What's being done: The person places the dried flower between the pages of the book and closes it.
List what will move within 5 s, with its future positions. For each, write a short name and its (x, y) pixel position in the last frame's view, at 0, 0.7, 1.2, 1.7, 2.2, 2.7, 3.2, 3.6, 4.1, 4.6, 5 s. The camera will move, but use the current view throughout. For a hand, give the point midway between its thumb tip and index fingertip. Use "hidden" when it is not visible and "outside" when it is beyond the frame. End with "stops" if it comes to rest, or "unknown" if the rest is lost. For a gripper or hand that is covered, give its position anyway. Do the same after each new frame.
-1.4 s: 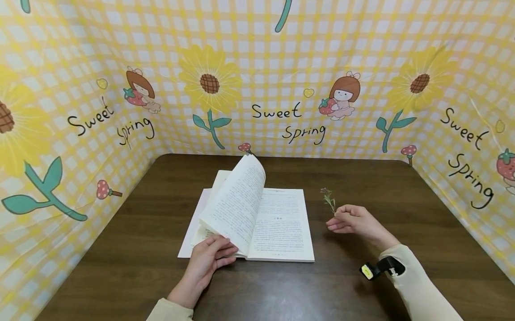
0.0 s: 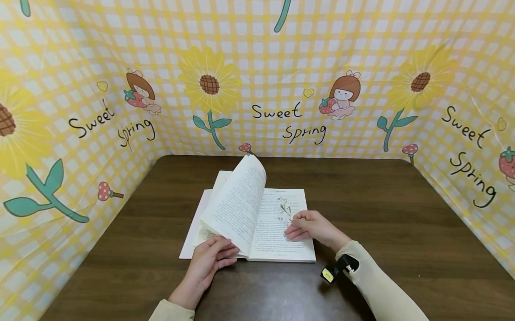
right hand: (282, 223) (279, 226) (278, 225) (279, 227) (286, 231) (301, 229) (307, 230) (305, 234) stops

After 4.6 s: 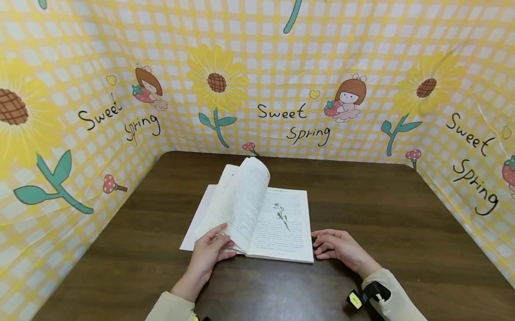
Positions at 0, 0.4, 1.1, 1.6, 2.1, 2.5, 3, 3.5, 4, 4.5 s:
book with magenta cover: (252, 220) (252, 220) (252, 221) (252, 220) (252, 220) (252, 219) (251, 219) (253, 217) (259, 215) (267, 216)
left hand: (221, 229) (222, 231) (210, 229) (202, 219) (204, 221) (202, 222) (196, 219) (197, 205) (212, 193) (231, 193)

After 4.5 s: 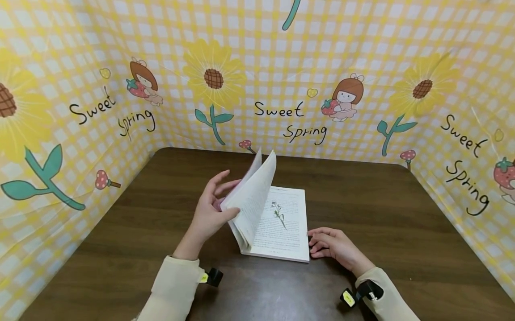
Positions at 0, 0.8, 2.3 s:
book with magenta cover: (263, 215) (275, 216) (277, 220)
left hand: (226, 191) (274, 213) (294, 251)

